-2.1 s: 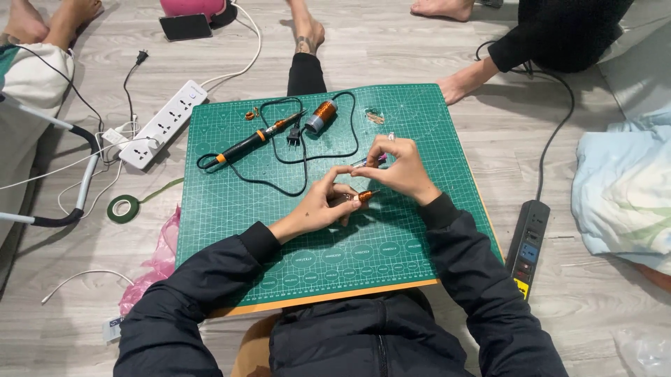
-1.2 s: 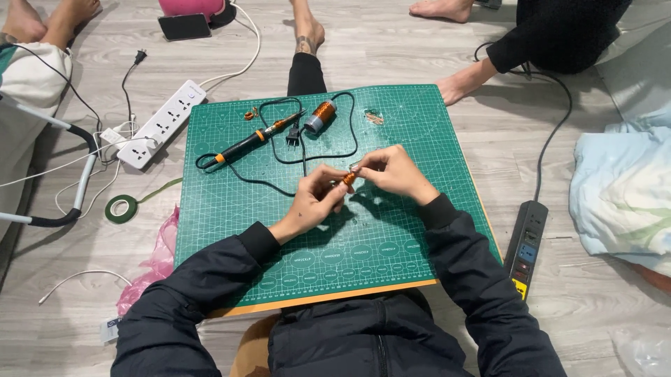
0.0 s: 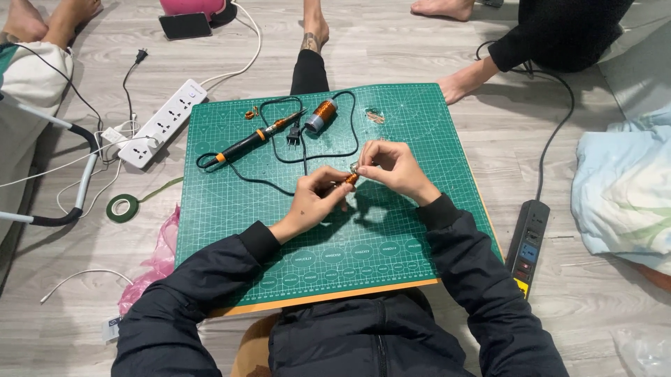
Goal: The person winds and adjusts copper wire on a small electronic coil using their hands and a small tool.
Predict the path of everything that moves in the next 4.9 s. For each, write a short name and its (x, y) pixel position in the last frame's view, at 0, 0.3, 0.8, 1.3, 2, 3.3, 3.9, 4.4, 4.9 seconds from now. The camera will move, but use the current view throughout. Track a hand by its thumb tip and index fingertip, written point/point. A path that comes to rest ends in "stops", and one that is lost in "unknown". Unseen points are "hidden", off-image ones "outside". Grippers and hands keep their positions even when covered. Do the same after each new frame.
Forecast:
small motor rotor with copper coil: (344, 185) (331, 175) (330, 178) (335, 178) (336, 174) (338, 175) (337, 170) (337, 166) (332, 165)
left hand: (349, 186)/(350, 174) (335, 172)/(334, 162) (344, 181)/(334, 163) (341, 178)/(339, 163) (340, 173)/(341, 159) (352, 182)/(341, 153) (334, 167)/(339, 161) (335, 169)/(338, 159) (339, 173)/(332, 157)
right hand: (356, 171)/(366, 171) (353, 170)/(350, 171) (351, 173)/(346, 164) (350, 174)/(345, 161) (351, 171)/(345, 162) (352, 165)/(349, 156) (349, 159)/(341, 149) (349, 158)/(344, 150) (356, 159)/(341, 147)

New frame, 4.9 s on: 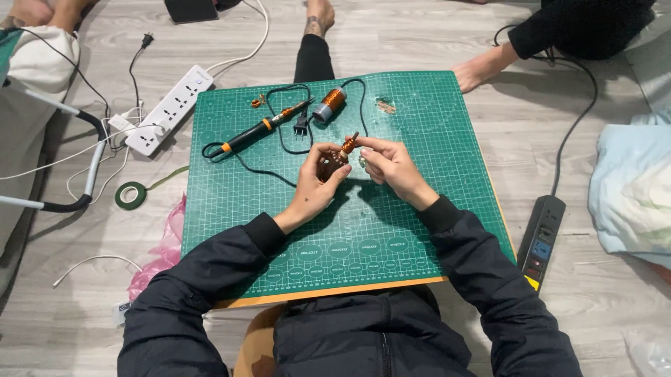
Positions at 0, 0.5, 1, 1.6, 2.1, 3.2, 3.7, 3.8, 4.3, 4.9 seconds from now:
left hand: (348, 165)/(340, 148) (342, 160)/(344, 146) (346, 165)/(343, 147) (349, 163)/(345, 148) (336, 154)/(347, 144) (346, 161)/(350, 149) (343, 159)/(350, 147) (340, 158)/(349, 148) (345, 160)/(348, 145) (346, 163)/(343, 147)

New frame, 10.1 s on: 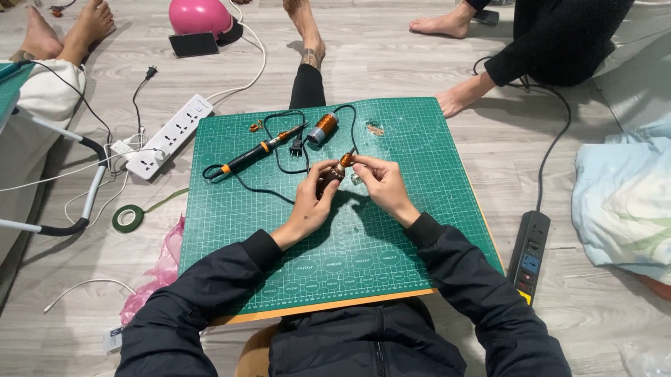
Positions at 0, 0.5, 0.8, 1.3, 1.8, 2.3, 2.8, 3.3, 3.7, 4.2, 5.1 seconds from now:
small motor rotor with copper coil: (337, 172) (337, 171) (336, 170) (333, 175) (330, 185) (305, 184) (290, 174) (260, 159) (253, 156) (260, 159) (224, 143)
left hand: (337, 178)/(341, 161) (332, 175)/(340, 160) (332, 175)/(340, 160) (341, 183)/(336, 154) (339, 179)/(349, 166) (297, 152)/(312, 160) (259, 140)/(274, 145) (225, 137)/(240, 139) (214, 133)/(229, 135) (224, 132)/(239, 136) (174, 127)/(192, 124)
right hand: (356, 165)/(346, 157) (356, 166)/(345, 156) (355, 167)/(344, 157) (351, 169)/(341, 161) (344, 182)/(338, 174) (341, 183)/(346, 196) (328, 224)/(325, 230) (351, 177)/(355, 191) (348, 177)/(357, 177) (393, 132)/(403, 138) (404, 125)/(405, 141)

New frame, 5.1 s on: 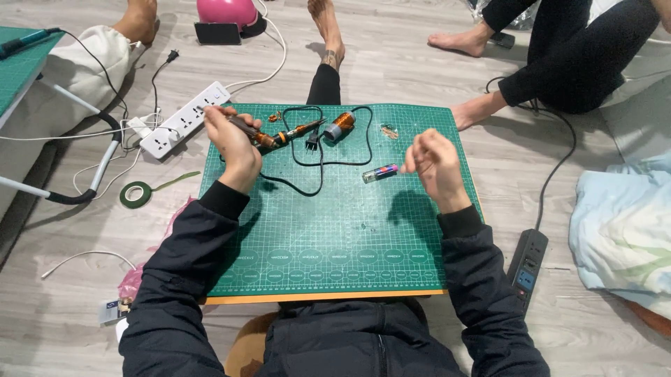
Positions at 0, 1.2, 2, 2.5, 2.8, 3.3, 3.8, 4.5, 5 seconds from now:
small motor rotor with copper coil: (247, 130) (261, 139) (273, 154) (333, 169) (336, 176) (356, 199) (353, 194) (348, 182) (358, 198)
left hand: (203, 108)/(220, 108) (259, 104)/(272, 120) (276, 117)/(286, 133) (340, 161)/(340, 171) (346, 168)/(342, 168) (363, 206)/(370, 192) (363, 201)/(364, 181) (356, 185)/(354, 172) (367, 201)/(362, 177)
right hand: (426, 133)/(425, 148) (460, 130)/(458, 129) (449, 145)/(452, 135) (352, 181)/(353, 167) (356, 177)/(352, 173) (365, 191)/(363, 182) (367, 175)/(368, 183) (370, 187)/(362, 183) (365, 180)/(368, 181)

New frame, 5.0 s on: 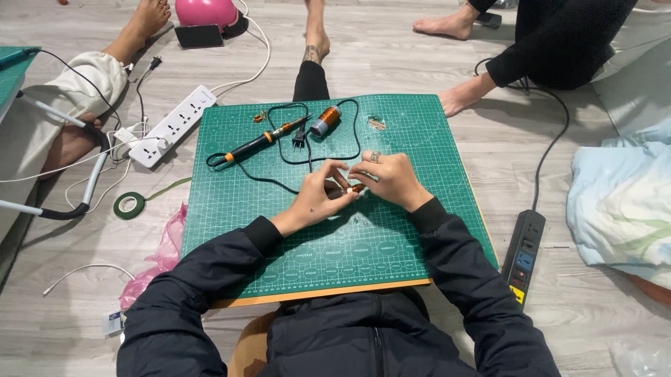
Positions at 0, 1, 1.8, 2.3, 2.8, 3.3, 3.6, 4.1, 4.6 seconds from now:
small motor rotor with copper coil: (346, 191) (339, 183) (341, 183) (345, 192) (341, 177) (352, 193) (337, 184) (349, 192) (340, 176)
left hand: (355, 194)/(348, 169) (346, 182)/(347, 173) (346, 183)/(349, 175) (348, 192)/(351, 182) (342, 177)/(346, 168) (353, 197)/(352, 167) (348, 182)/(348, 175) (353, 193)/(353, 187) (342, 176)/(344, 167)

